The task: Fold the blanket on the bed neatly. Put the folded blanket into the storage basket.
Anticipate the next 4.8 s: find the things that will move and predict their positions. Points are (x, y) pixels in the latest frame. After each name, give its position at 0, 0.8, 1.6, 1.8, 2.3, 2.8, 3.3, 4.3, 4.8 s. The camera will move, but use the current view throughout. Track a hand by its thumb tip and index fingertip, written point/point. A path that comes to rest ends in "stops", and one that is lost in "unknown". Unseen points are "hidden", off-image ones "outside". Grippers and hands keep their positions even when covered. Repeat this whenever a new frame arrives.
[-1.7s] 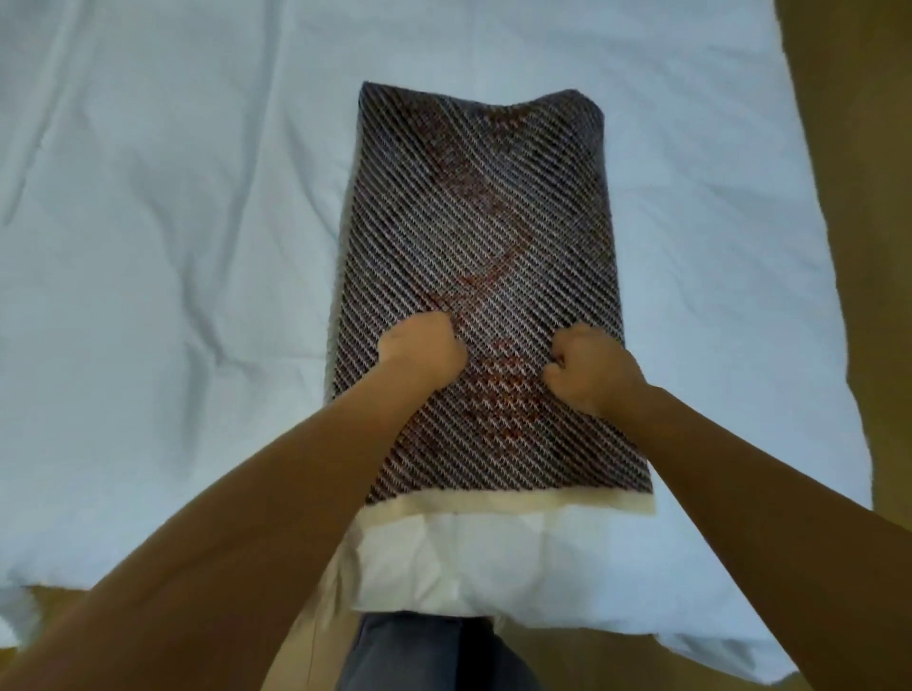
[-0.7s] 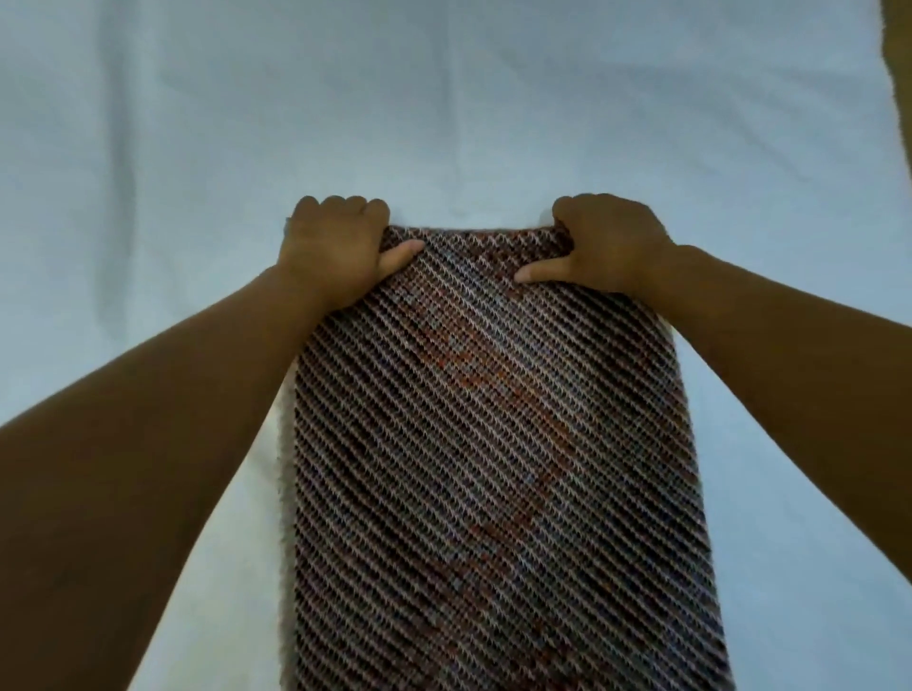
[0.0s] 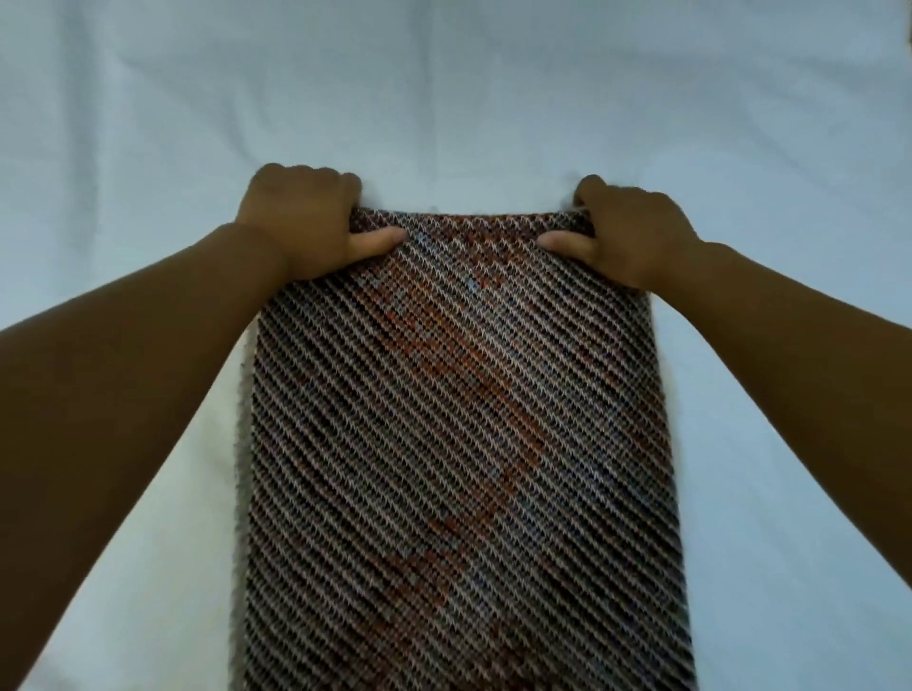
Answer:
dark diagonal-striped knit blanket: (459, 463) outside outside outside outside outside outside outside hidden
left hand: (406, 229)/(347, 211) outside outside outside (391, 633)/(356, 554) outside/(299, 635) outside outside unknown
right hand: (536, 234)/(574, 198) (792, 684)/(848, 661) outside outside (457, 675)/(466, 563) outside/(545, 607) outside/(589, 688) outside unknown

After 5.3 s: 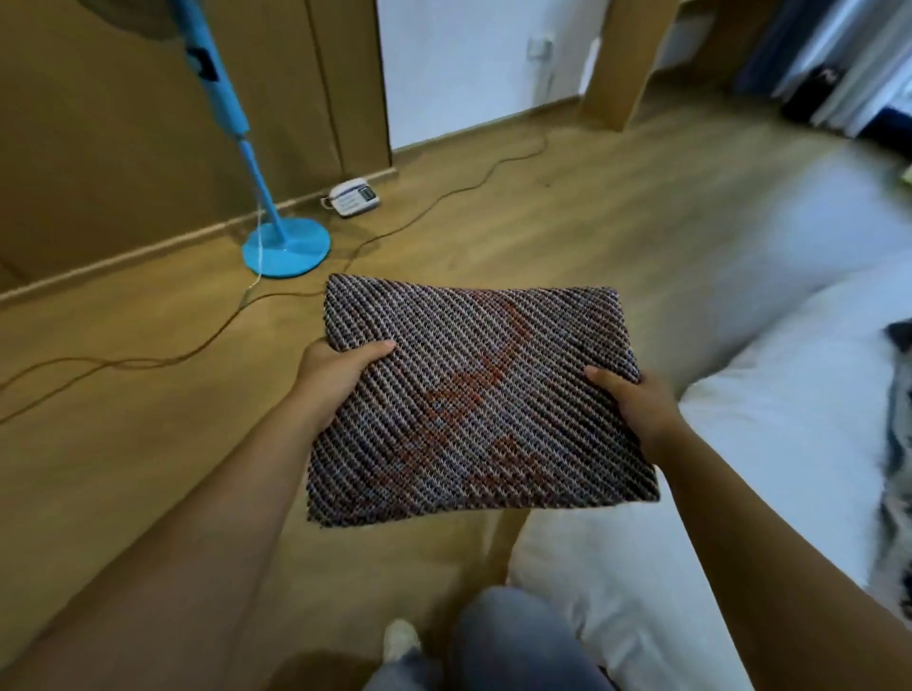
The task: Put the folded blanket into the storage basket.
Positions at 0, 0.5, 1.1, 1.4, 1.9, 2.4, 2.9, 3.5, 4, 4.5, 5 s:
dark diagonal-striped knit blanket: (480, 399) (638, 239) (766, 133) (838, 116) outside outside outside outside outside outside outside
left hand: (398, 335)/(373, 333) (600, 171)/(577, 179) (742, 89)/(717, 102) (816, 84)/(791, 96) (911, 58)/(879, 74) outside outside outside outside outside outside
right hand: (582, 364)/(592, 365) (730, 233)/(733, 250) (840, 149)/(839, 169) (906, 137)/(904, 156) outside outside outside outside outside outside outside

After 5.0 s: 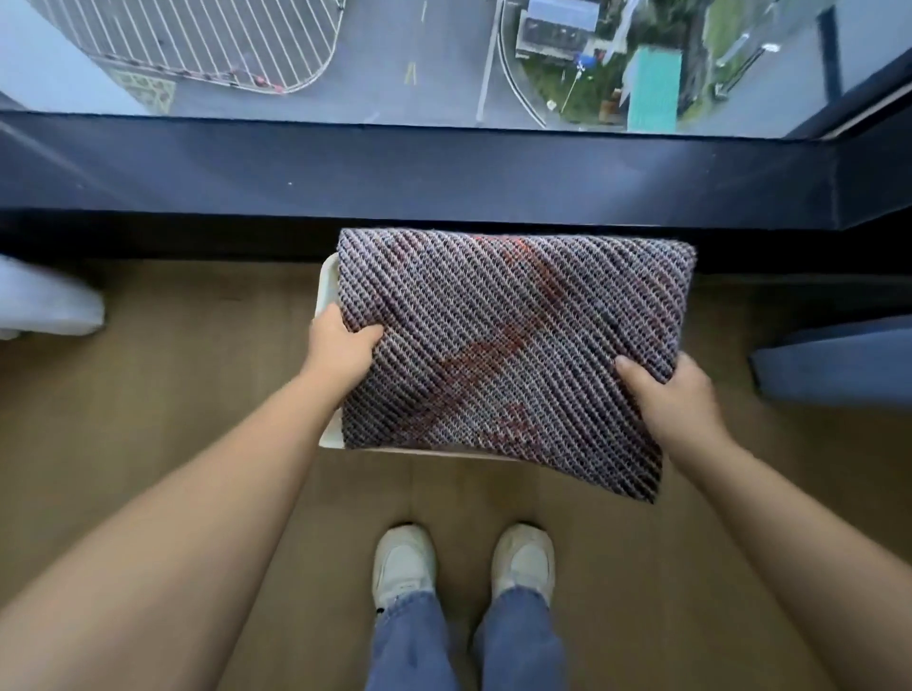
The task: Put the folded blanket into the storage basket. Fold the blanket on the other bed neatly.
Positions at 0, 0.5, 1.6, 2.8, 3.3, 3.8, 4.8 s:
dark diagonal-striped knit blanket: (509, 349) (446, 345) (449, 362) hidden hidden hidden hidden
left hand: (379, 327)/(366, 314) (357, 333)/(317, 271) (405, 429)/(391, 341) unknown
right hand: (618, 358)/(630, 349) (538, 368)/(585, 317) (488, 439)/(492, 347) unknown

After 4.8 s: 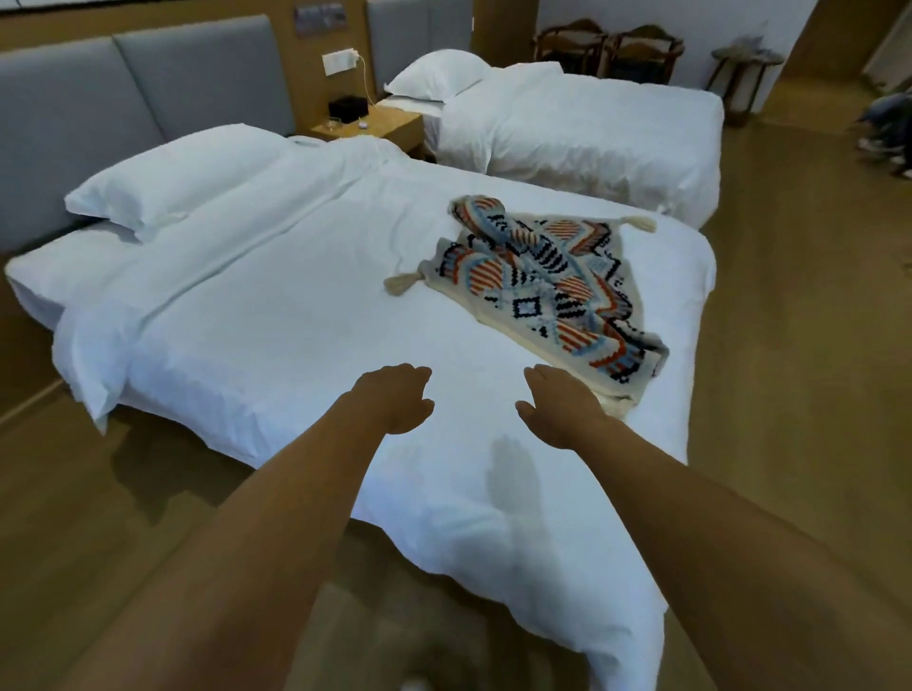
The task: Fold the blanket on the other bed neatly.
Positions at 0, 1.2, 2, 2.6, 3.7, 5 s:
cream geometric-patterned tasseled blanket: (549, 289) (538, 274) (519, 276) (476, 306) (487, 321) (487, 327)
left hand: (429, 395)/(422, 367) (415, 278)/(425, 264) (353, 289)/(358, 292) (253, 389)/(259, 379) (537, 442)/(543, 411) (547, 555)/(561, 521)
right hand: (519, 397)/(530, 377) (457, 306)/(467, 297) (436, 319)/(438, 323) (363, 411)/(362, 414) (574, 421)/(568, 410) (620, 584)/(618, 572)

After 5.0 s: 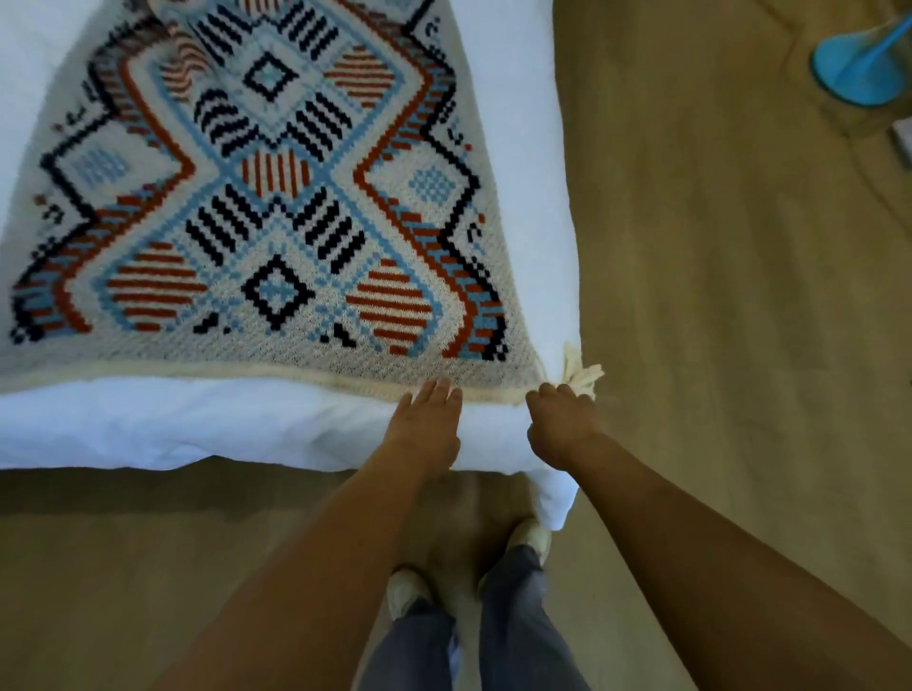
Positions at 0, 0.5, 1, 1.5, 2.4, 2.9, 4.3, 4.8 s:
cream geometric-patterned tasseled blanket: (268, 135) (262, 114) (262, 114) (262, 114) (262, 114) (288, 80) outside outside
left hand: (451, 423)/(456, 373) (567, 181)/(542, 172) outside outside outside outside outside outside
right hand: (541, 414)/(534, 399) (679, 183)/(675, 188) outside outside outside outside outside outside

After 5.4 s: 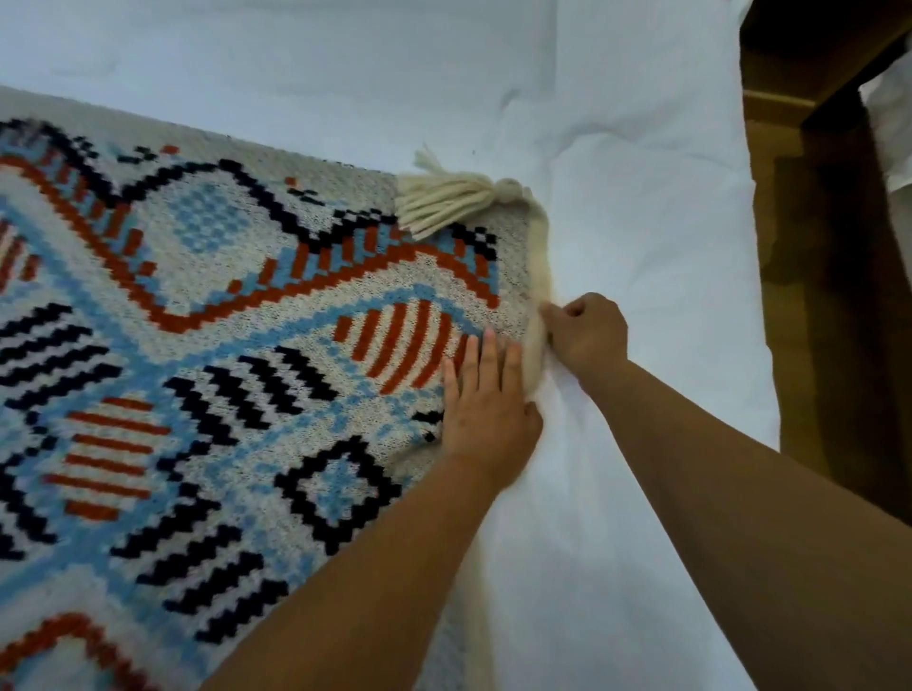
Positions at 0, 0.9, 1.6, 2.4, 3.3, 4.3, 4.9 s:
cream geometric-patterned tasseled blanket: (142, 399) outside outside outside outside outside outside
left hand: (528, 390)/(511, 326) outside/(456, 614) outside outside outside outside outside
right hand: (541, 296)/(557, 319) (488, 554)/(498, 580) outside outside outside outside outside

